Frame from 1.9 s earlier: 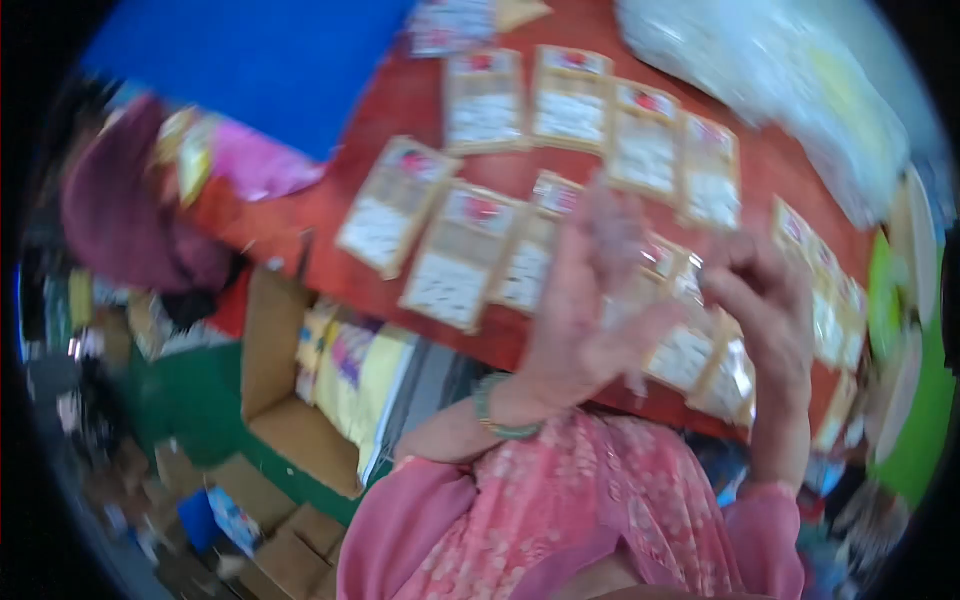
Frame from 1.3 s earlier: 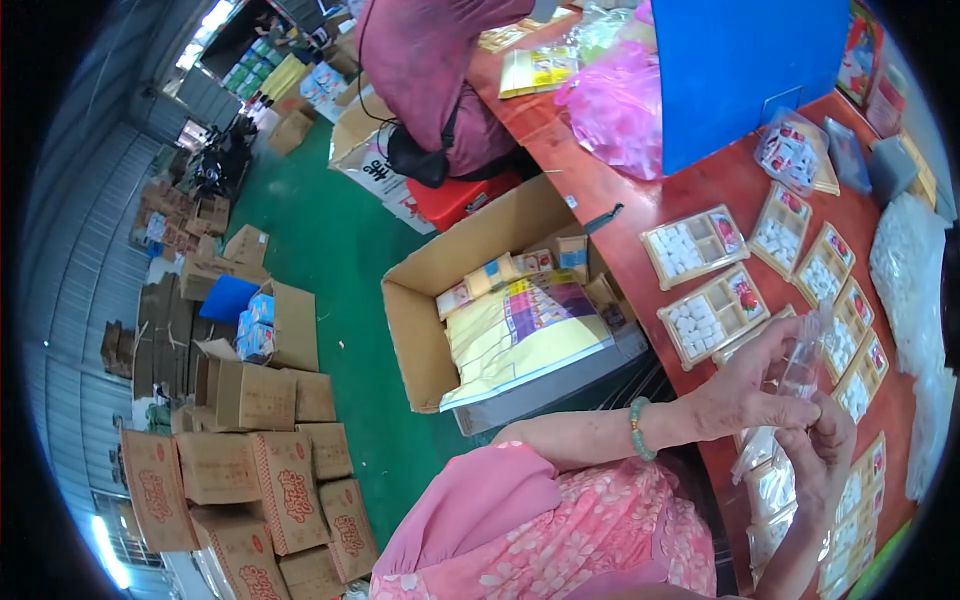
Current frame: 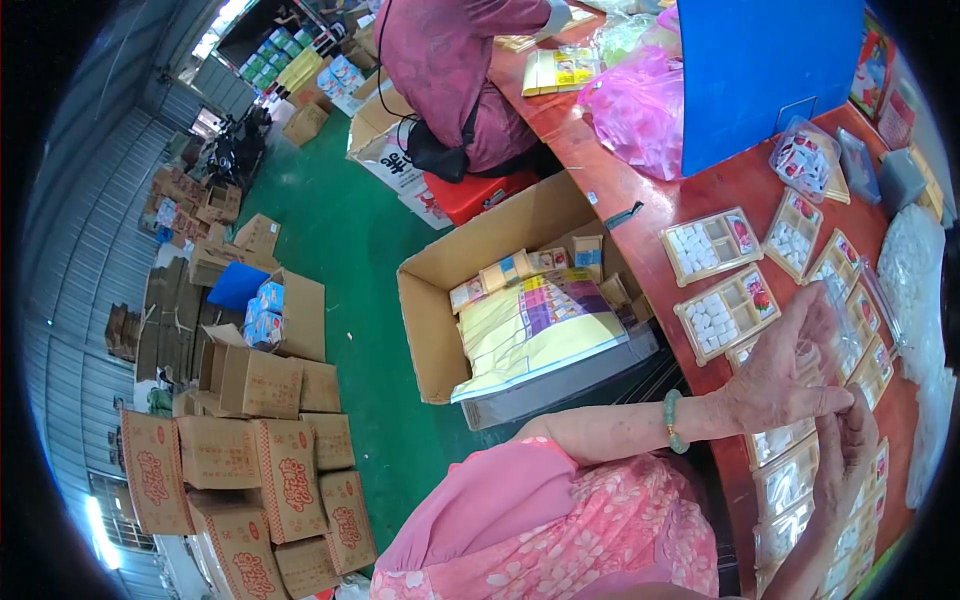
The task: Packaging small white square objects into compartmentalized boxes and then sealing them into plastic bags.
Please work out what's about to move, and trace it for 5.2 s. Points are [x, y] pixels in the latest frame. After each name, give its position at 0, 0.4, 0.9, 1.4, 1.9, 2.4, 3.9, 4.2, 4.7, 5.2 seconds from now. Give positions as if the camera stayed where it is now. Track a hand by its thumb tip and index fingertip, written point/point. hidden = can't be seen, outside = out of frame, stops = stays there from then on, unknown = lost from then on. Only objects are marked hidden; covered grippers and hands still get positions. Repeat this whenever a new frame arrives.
stack of clear plastic lids: [825, 337] [836, 339] [835, 362] [784, 332] [773, 313] [765, 310] [778, 345] [780, 345] [794, 355] [785, 348]
clear plastic lid: [873, 307] [877, 312] [876, 345] [882, 422] [865, 384] [866, 391] hidden hidden hidden [864, 411]
beige compartment box with white squares: [871, 372] [871, 372] [871, 372] [871, 372] [871, 372] [868, 386] hidden hidden hidden [863, 412]
left hand: [839, 407]/[821, 285] [843, 406]/[840, 298] [835, 408]/[845, 311] [793, 347]/[799, 280] [776, 329]/[778, 263] [768, 320]/[769, 264] [792, 368]/[800, 290] [803, 354]/[807, 295] [820, 371]/[825, 323] [791, 338]/[809, 311]
right hand: [825, 414]/[839, 374] [824, 415]/[830, 407] [865, 411]/[886, 377] [895, 437]/[896, 424] [876, 403]/[871, 400] [876, 403]/[875, 404] [866, 388]/[882, 363] [873, 398]/[888, 372] [874, 406]/[889, 380] [868, 401]/[881, 373]

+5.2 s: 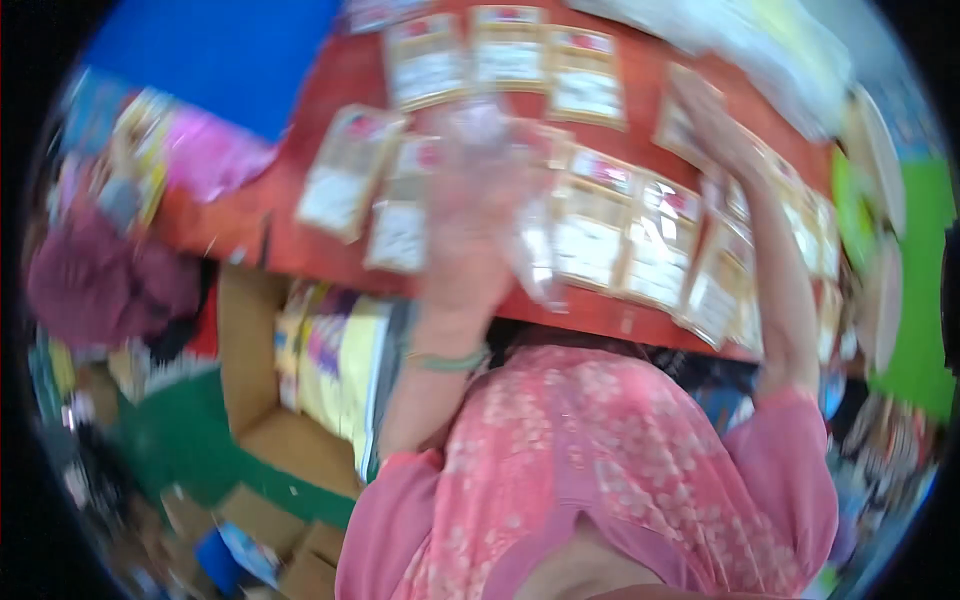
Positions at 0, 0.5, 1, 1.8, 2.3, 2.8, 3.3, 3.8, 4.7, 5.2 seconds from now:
stack of clear plastic lids: [502, 195] [566, 162] [542, 171] [483, 174] [474, 179] [480, 181] [488, 176] [491, 175] [551, 187] [596, 190]
clear plastic lid: [684, 123] [694, 118] [708, 110] stops
beige compartment box with white squares: [684, 126] [694, 120] [708, 111] stops
clear plastic lid: hidden hidden [608, 73] [594, 74] [607, 77] [609, 85] [598, 90] [619, 94] [649, 81] [649, 81]
beige compartment box with white squares: [583, 75] [583, 75] [583, 75] [583, 75] [605, 81] [607, 85] [595, 91] [617, 95] [649, 82] [649, 82]
left hand: [494, 183]/[497, 124] [575, 129]/[559, 91] [563, 143]/[534, 97] [500, 152]/[470, 99] [492, 161]/[470, 105] [492, 159]/[475, 107] [500, 156]/[486, 105] [459, 133]/[489, 109] [621, 209]/[576, 122] [620, 208]/[606, 139]
right hand: [680, 112]/[669, 78] [652, 128]/[637, 107] [620, 134]/[611, 86] [615, 79]/[636, 53] [622, 76]/[647, 64] [632, 77]/[651, 71] [583, 87]/[578, 39] [592, 84]/[613, 41] [564, 183]/[553, 174] [616, 170]/[605, 159]

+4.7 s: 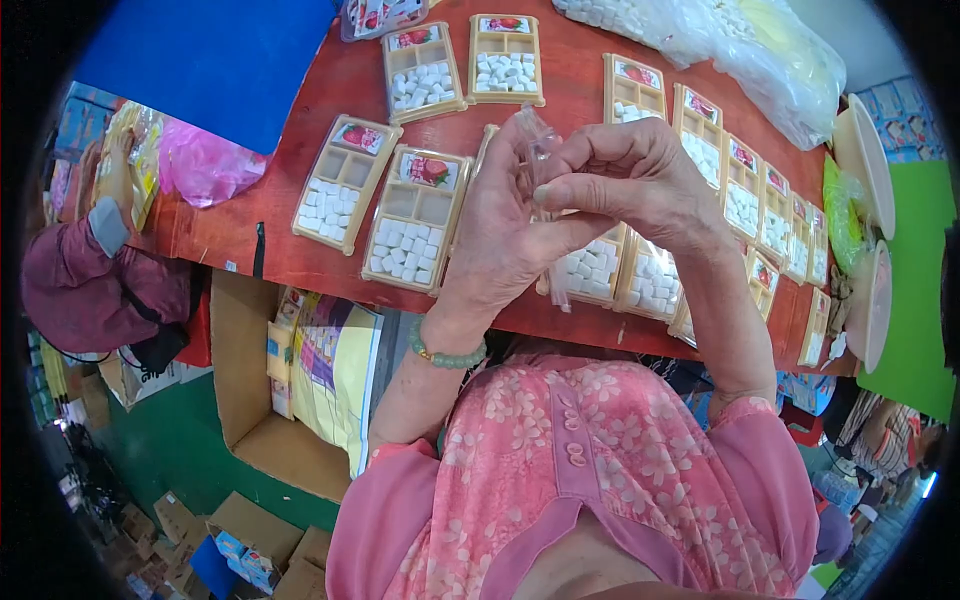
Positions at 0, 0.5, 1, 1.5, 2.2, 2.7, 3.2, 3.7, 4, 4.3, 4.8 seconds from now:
stack of clear plastic lids: [543, 202] [587, 205] [601, 199] [598, 200] [570, 188] [522, 175] [521, 166] [518, 152] [479, 149] [467, 154] [463, 151]
clear plastic lid: hidden hidden hidden hidden hidden [565, 134] [581, 139] [594, 128] [596, 124] [563, 96] [574, 119]
left hand: [612, 223]/[566, 136] [611, 223]/[596, 151] [615, 216]/[607, 156] [617, 224]/[607, 154] [610, 226]/[585, 143] [577, 188]/[533, 122] [558, 158]/[532, 109] [572, 162]/[555, 124] [563, 163]/[552, 136] [530, 147]/[514, 127] [542, 168]/[529, 144]
right hand: [556, 199]/[545, 190] [608, 186]/[596, 174] [623, 186]/[604, 179] [627, 199]/[608, 178] [582, 190]/[574, 186] [609, 169]/[595, 155] [629, 145]/[620, 156] [634, 125]/[637, 150] [674, 118]/[656, 151] [826, 414]/[725, 341] [669, 159]/[653, 136]

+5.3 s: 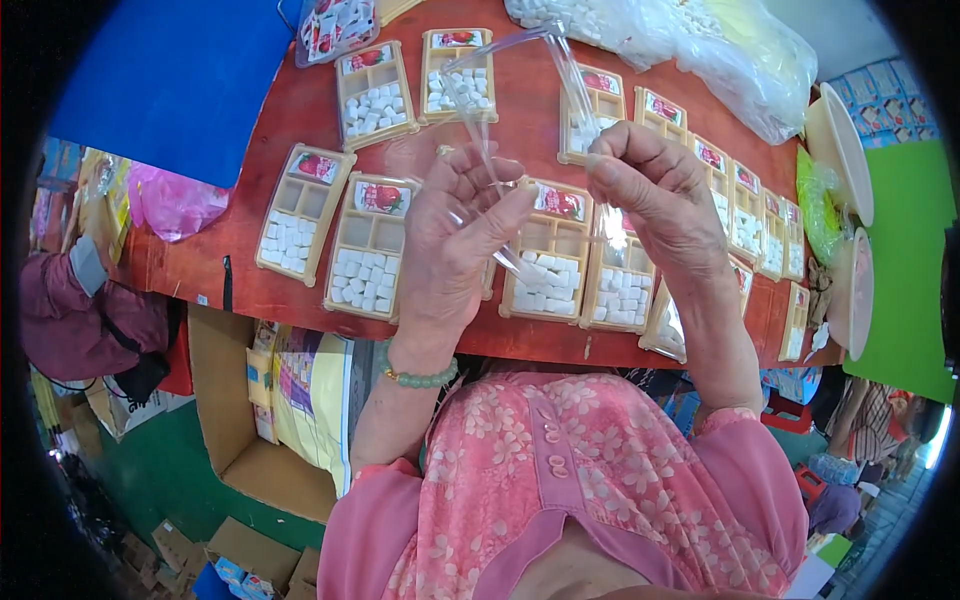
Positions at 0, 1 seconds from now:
stack of clear plastic lids: [442, 187] [455, 212]
clear plastic lid: [533, 147] [503, 136]
left hand: [524, 191]/[499, 153] [486, 184]/[498, 145]
right hand: [599, 167]/[589, 173] [549, 220]/[557, 211]

